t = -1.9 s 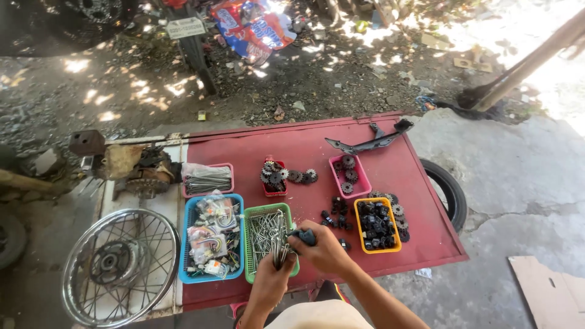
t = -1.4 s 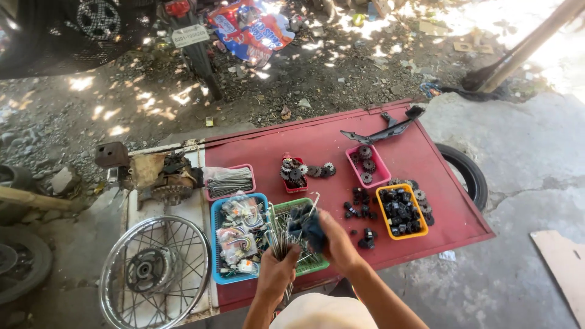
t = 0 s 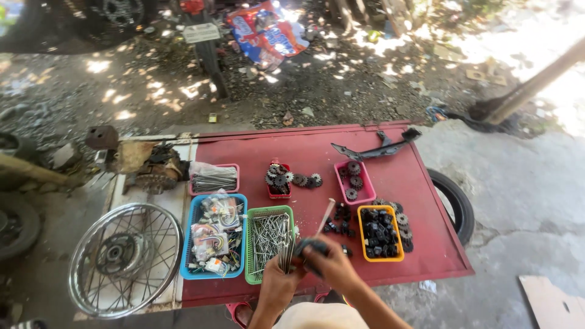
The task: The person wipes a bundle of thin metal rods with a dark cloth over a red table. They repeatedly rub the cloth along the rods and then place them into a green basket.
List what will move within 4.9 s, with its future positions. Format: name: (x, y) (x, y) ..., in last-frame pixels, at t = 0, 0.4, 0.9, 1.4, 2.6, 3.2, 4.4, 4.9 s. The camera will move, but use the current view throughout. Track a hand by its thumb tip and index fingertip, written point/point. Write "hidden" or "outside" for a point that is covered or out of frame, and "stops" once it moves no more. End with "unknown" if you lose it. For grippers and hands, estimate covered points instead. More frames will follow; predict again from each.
bundle of thin metal spokes: (286, 256) (281, 259) (258, 240) (268, 234) (263, 238) (252, 241) (276, 243) (236, 250)
dark cloth: (312, 252) (314, 220) (296, 221) (285, 243) (287, 234) (277, 245) (308, 232) (276, 236)
left hand: (310, 270)/(308, 266) (297, 273)/(299, 274) (266, 257)/(267, 259) (277, 258)/(279, 251) (277, 259)/(278, 254) (268, 262)/(266, 260) (286, 249)/(294, 259) (251, 259)/(254, 259)
right hand: (304, 251)/(299, 248) (315, 216)/(312, 219) (292, 219)/(289, 217) (281, 244)/(282, 246) (283, 236)/(282, 236) (271, 244)/(271, 243) (304, 228)/(299, 231) (286, 232)/(278, 226)

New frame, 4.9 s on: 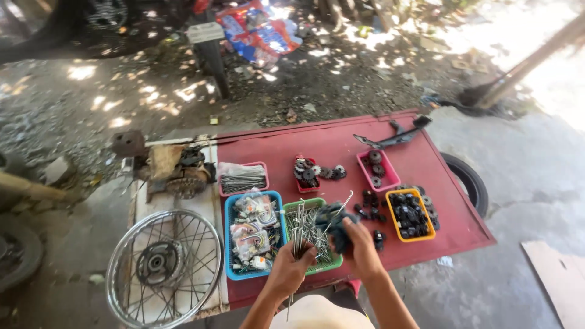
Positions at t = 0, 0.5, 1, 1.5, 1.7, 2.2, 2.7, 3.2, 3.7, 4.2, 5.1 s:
bundle of thin metal spokes: (298, 245) (329, 248) (359, 247) (337, 241) (321, 240) (309, 250) (336, 239) (338, 232) (311, 225) (309, 231) (328, 231)
dark cloth: (335, 226) (375, 222) (380, 237) (362, 233) (355, 204) (346, 228) (371, 198) (370, 198) (341, 221) (334, 231) (348, 219)
left hand: (315, 251)/(316, 251) (340, 261)/(339, 271) (374, 257)/(377, 255) (358, 251)/(359, 248) (340, 243)/(341, 245) (326, 260)/(326, 262) (352, 246)/(356, 249) (356, 241)/(361, 241) (331, 242)/(328, 242) (326, 251)/(323, 251) (355, 243)/(350, 237)
right hand: (346, 220)/(334, 216) (383, 218)/(375, 214) (378, 237)/(374, 236) (362, 232)/(357, 233) (357, 196)/(351, 195) (347, 221)/(342, 221) (377, 190)/(368, 190) (369, 194)/(365, 197) (336, 221)/(333, 220) (331, 232)/(331, 236) (343, 220)/(343, 222)

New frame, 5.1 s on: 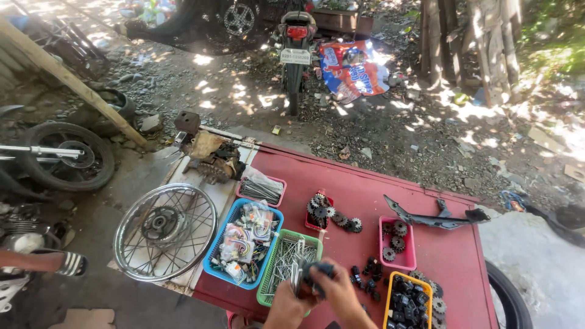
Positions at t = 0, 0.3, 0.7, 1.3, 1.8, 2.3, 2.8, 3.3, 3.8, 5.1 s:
bundle of thin metal spokes: (297, 277) (300, 278) (274, 263) (285, 264) (308, 279) (300, 269) (272, 270) (281, 275) (282, 295) (283, 292)
dark cloth: (317, 274) (336, 245) (291, 276) (312, 268) (328, 281) (315, 282) (309, 288) (322, 292) (314, 289) (308, 300)
left hand: (318, 303)/(316, 294) (306, 296)/(307, 295) (277, 291)/(283, 288) (292, 290)/(288, 290) (324, 302)/(322, 296) (312, 298)/(316, 290) (282, 294)/(280, 294) (293, 284)/(297, 290) (291, 299)/(295, 318) (286, 311)/(288, 314)
right hand: (312, 272)/(311, 274) (332, 242)/(330, 242) (285, 277)/(284, 275) (308, 264)/(304, 265) (325, 281)/(323, 279) (309, 281)/(309, 284) (307, 286)/(307, 274) (312, 288)/(311, 288) (306, 286)/(305, 287) (308, 294)/(299, 296)

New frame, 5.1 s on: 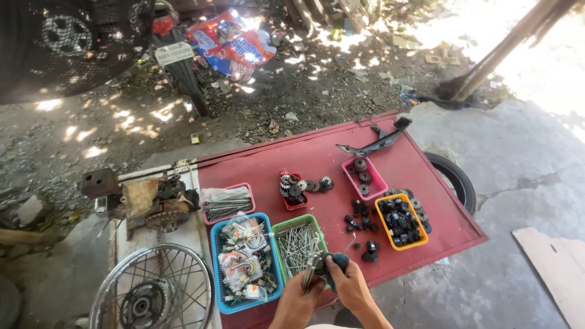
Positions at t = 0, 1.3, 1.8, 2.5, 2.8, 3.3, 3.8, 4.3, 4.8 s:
bundle of thin metal spokes: (309, 273) (315, 256) (321, 270) (340, 259) (340, 257) (337, 274) (299, 273) (314, 264) (338, 269)
dark cloth: (332, 265) (333, 253) (362, 254) (366, 238) (357, 250) (355, 221) (316, 259) (350, 235) (357, 233)
left hand: (321, 287)/(324, 288) (332, 272)/(335, 265) (343, 289)/(335, 291) (365, 276)/(359, 278) (365, 268)/(363, 259) (351, 283)/(358, 290) (315, 285)/(319, 279) (337, 281)/(331, 288) (359, 282)/(357, 283)
right hand: (329, 261)/(322, 267) (327, 250)/(320, 253) (371, 240)/(356, 250) (367, 223)/(359, 233) (362, 252)/(348, 251) (358, 214)/(354, 217) (316, 262)/(310, 258) (357, 228)/(349, 232) (359, 228)/(350, 231)

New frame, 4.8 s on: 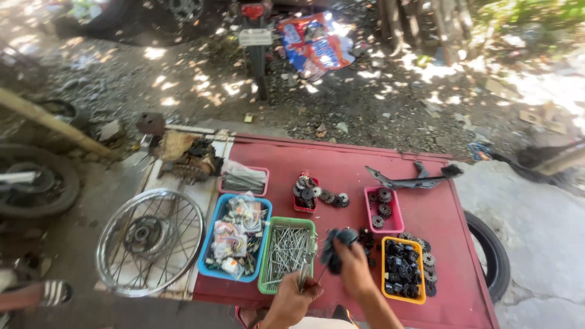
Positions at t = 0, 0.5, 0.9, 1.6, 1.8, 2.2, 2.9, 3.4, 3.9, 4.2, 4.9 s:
bundle of thin metal spokes: (303, 271) (287, 270) (260, 257) (292, 262) (296, 264) (292, 269) (256, 269) (262, 262) (287, 261) (293, 267) (260, 266)
dark cloth: (336, 247) (308, 246) (295, 246) (320, 255) (342, 239) (323, 255) (281, 265) (291, 260) (315, 253) (316, 260) (302, 244)
left hand: (318, 292)/(315, 292) (305, 291)/(308, 284) (278, 284)/(270, 282) (302, 290)/(302, 286) (313, 280)/(310, 282) (311, 280)/(312, 281) (263, 271)/(266, 284) (270, 267)/(275, 277) (307, 273)/(306, 274) (308, 282)/(312, 285) (275, 279)/(273, 284)
right hand: (339, 243)/(330, 242) (292, 250)/(297, 246) (280, 246)/(293, 233) (307, 252)/(317, 247) (331, 241)/(339, 223) (315, 252)/(312, 254) (270, 262)/(269, 259) (280, 258)/(280, 262) (327, 243)/(307, 236) (313, 255)/(306, 261) (302, 242)/(295, 246)

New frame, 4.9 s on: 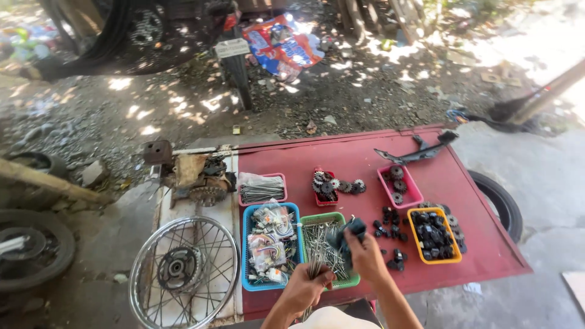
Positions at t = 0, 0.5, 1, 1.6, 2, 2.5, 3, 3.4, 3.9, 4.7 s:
bundle of thin metal spokes: (315, 267) (319, 260) (347, 255) (332, 264) (325, 272) (342, 267) (360, 260) (354, 268) (300, 257) (333, 261)
dark cloth: (346, 236) (355, 234) (373, 240) (355, 254) (365, 255) (368, 253) (384, 217) (375, 215) (340, 254) (355, 259)
left hand: (334, 274)/(333, 280) (341, 273)/(339, 274) (374, 268)/(373, 265) (356, 280)/(354, 277) (347, 291)/(342, 288) (368, 290)/(370, 284) (382, 276)/(382, 278) (369, 279)/(376, 283) (321, 268)/(320, 271) (345, 265)/(350, 277)
right hand: (347, 233)/(339, 239) (353, 228)/(343, 227) (370, 240)/(362, 244) (350, 256)/(348, 263) (355, 254)/(357, 268) (361, 247)/(362, 261) (380, 209)/(382, 223) (369, 210)/(368, 221) (338, 253)/(327, 242) (347, 259)/(348, 261)

